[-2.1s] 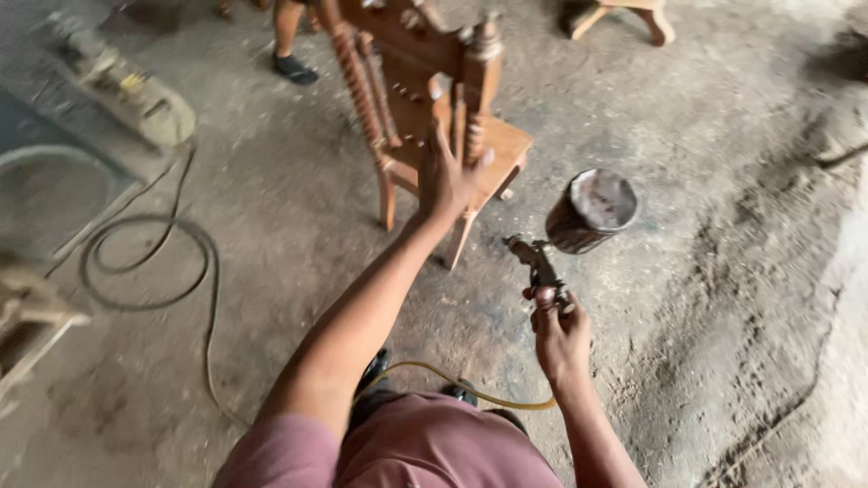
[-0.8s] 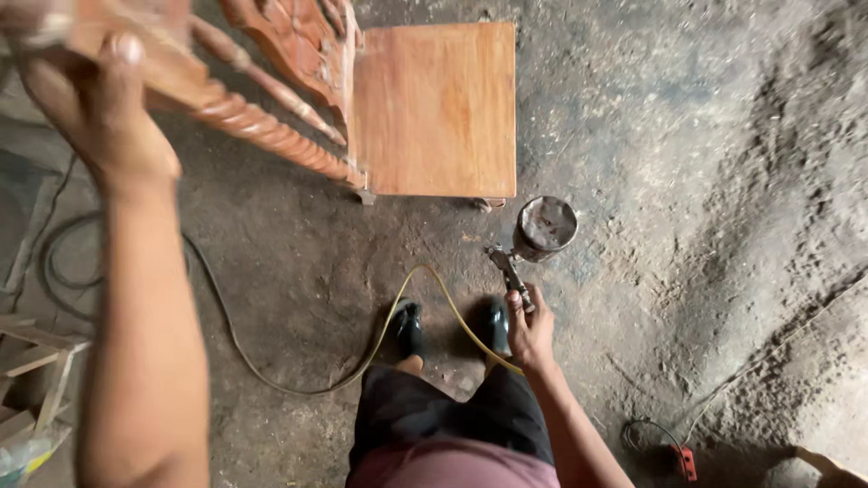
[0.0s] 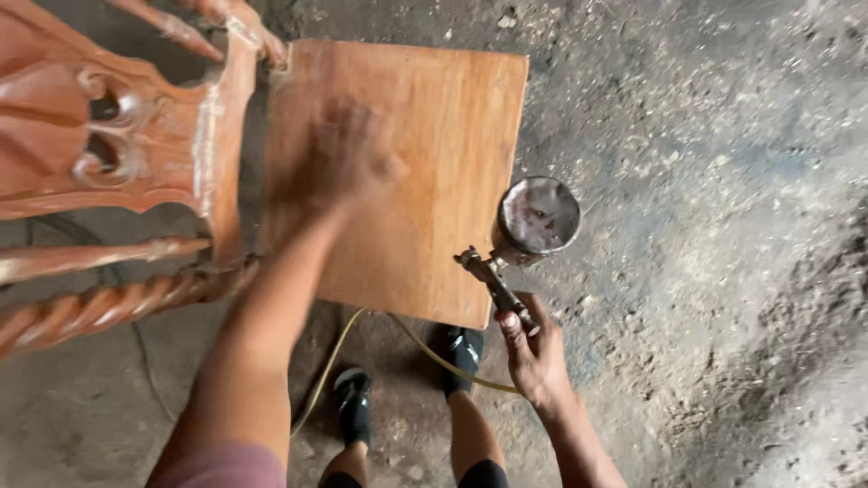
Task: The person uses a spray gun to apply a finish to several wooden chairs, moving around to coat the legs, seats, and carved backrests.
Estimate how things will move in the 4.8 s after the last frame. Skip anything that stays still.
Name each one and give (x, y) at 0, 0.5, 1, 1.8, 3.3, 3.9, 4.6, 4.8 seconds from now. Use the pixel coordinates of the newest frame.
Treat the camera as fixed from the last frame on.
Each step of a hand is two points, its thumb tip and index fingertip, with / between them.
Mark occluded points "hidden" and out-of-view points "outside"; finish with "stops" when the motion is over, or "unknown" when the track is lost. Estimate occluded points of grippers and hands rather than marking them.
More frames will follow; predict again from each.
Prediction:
metal spray gun with paint cup: (502, 260) (560, 251) (411, 214) outside outside outside outside outside
yellow air hose: (400, 323) (435, 348) (354, 345) outside outside outside outside outside
left hand: (395, 162)/(380, 116) (512, 230)/(516, 182) (361, 98)/(315, 65) outside outside unknown
right hand: (504, 308)/(504, 297) (546, 299)/(535, 301) (405, 265)/(407, 272) outside outside outside outside outside

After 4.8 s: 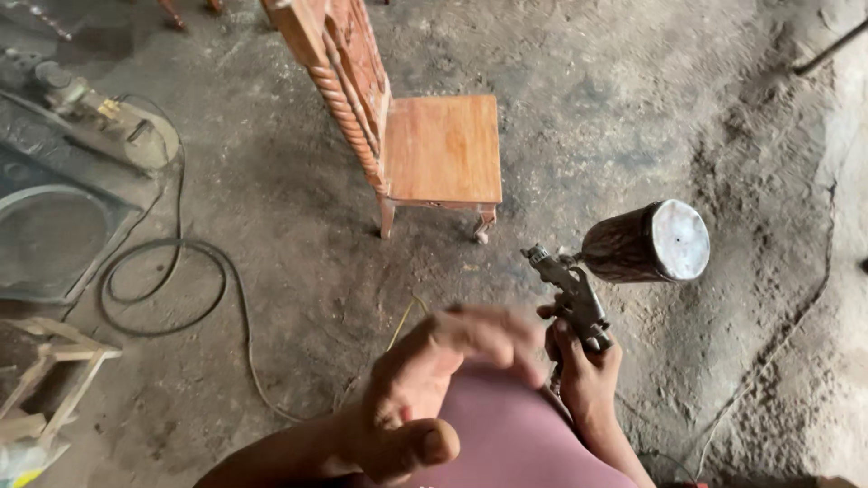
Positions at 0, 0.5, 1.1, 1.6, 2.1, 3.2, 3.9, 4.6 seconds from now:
carved wooden chair: (396, 136) (396, 136) (396, 136) (396, 136) (396, 136) (396, 136) (365, 135) (384, 154)
metal spray gun with paint cup: (590, 271) (502, 226) (424, 243) (440, 239) (458, 243) (409, 132) (398, 122) (433, 128)
yellow air hose: (414, 298) (367, 334) (336, 328) (357, 331) (379, 318) (320, 237) (275, 171) hidden
left hand: (428, 428)/(501, 355) (470, 302)/(469, 283) (481, 338)/(491, 315) (485, 327)/(494, 308) (493, 338)/(503, 318) (278, 92)/(254, 60) outside (300, 60)/(308, 11)
right hand: (562, 322)/(555, 317) (497, 283)/(487, 274) (430, 308)/(426, 287) (439, 300)/(438, 288) (454, 306)/(452, 285) (397, 185)/(392, 186) (368, 156)/(383, 164) (399, 160)/(407, 165)

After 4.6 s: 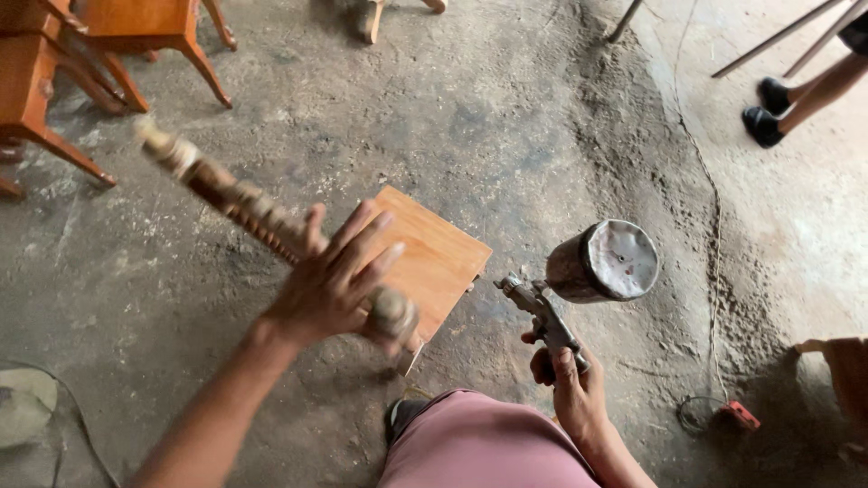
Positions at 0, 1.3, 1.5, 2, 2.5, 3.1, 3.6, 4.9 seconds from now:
carved wooden chair: (380, 271) (398, 249) (412, 246) (435, 244) stops
metal spray gun with paint cup: (559, 289) (508, 355) (519, 381) (692, 417) (827, 467) (452, 385) (456, 366) (461, 359)
yellow air hose: hidden (345, 418) (340, 433) outside outside (394, 460) (401, 403) (423, 417)
left hand: (405, 295)/(397, 243) (439, 239)/(425, 242) (471, 245)/(469, 236) (574, 474)/(570, 426) outside (358, 457)/(352, 455) (395, 395)/(392, 396) (405, 406)/(408, 406)
right hand: (565, 346)/(535, 329) (494, 418)/(475, 384) (508, 448)/(482, 414) (674, 476)/(633, 429) outside/(762, 485) (451, 428)/(446, 415) (455, 389)/(449, 390) (466, 386)/(459, 372)

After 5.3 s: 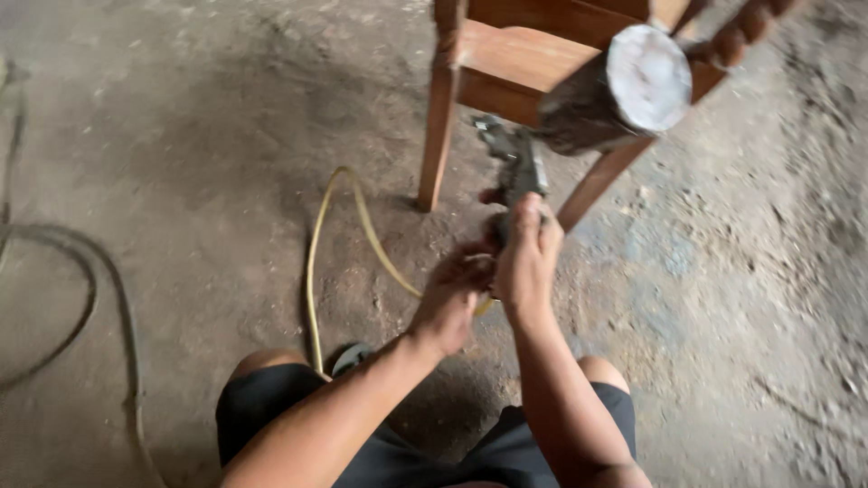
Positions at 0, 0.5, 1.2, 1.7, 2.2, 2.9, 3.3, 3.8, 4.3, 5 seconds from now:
carved wooden chair: (542, 47) (542, 47) (542, 47) (542, 47) (542, 47) (542, 47) (542, 47) (542, 47) (542, 47) (586, 36)
metal spray gun with paint cup: (542, 142) (575, 151) (632, 180) (680, 196) (495, 195) (490, 188) (461, 222) (451, 232) (501, 239) (508, 172)
yellow air hose: (373, 244) (375, 246) (360, 266) (369, 268) (396, 287) (349, 220) (355, 228) (350, 222) (382, 270) (375, 207)
left hand: (488, 267)/(497, 255) (501, 262)/(513, 259) (530, 315)/(539, 306) (350, 257)/(354, 266) (380, 258)/(386, 261) (383, 261)/(384, 270) (394, 278)/(392, 275) (388, 265)/(389, 272) (415, 176)/(409, 155) outside
right hand: (535, 194)/(494, 200) (564, 201)/(512, 216) (646, 235)/(584, 211) (676, 234)/(632, 220) (486, 228)/(497, 236) (481, 231)/(499, 225) (459, 255)/(474, 247) (452, 264)/(465, 260) (486, 276)/(496, 255) (483, 206)/(489, 210)

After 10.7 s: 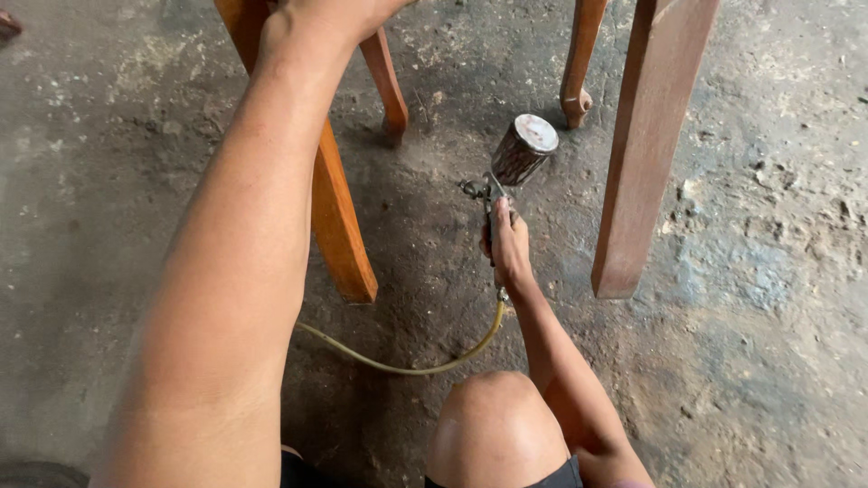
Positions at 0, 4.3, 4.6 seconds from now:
carved wooden chair: (542, 68) outside outside
metal spray gun with paint cup: (505, 179) (551, 206) (552, 86)
yellow air hose: (407, 370) (358, 344) (366, 306)
left hand: (383, 4)/(381, 10) outside (411, 44)/outside
right hand: (505, 200)/(494, 225) (497, 273)/(519, 238) (485, 193)/(503, 163)

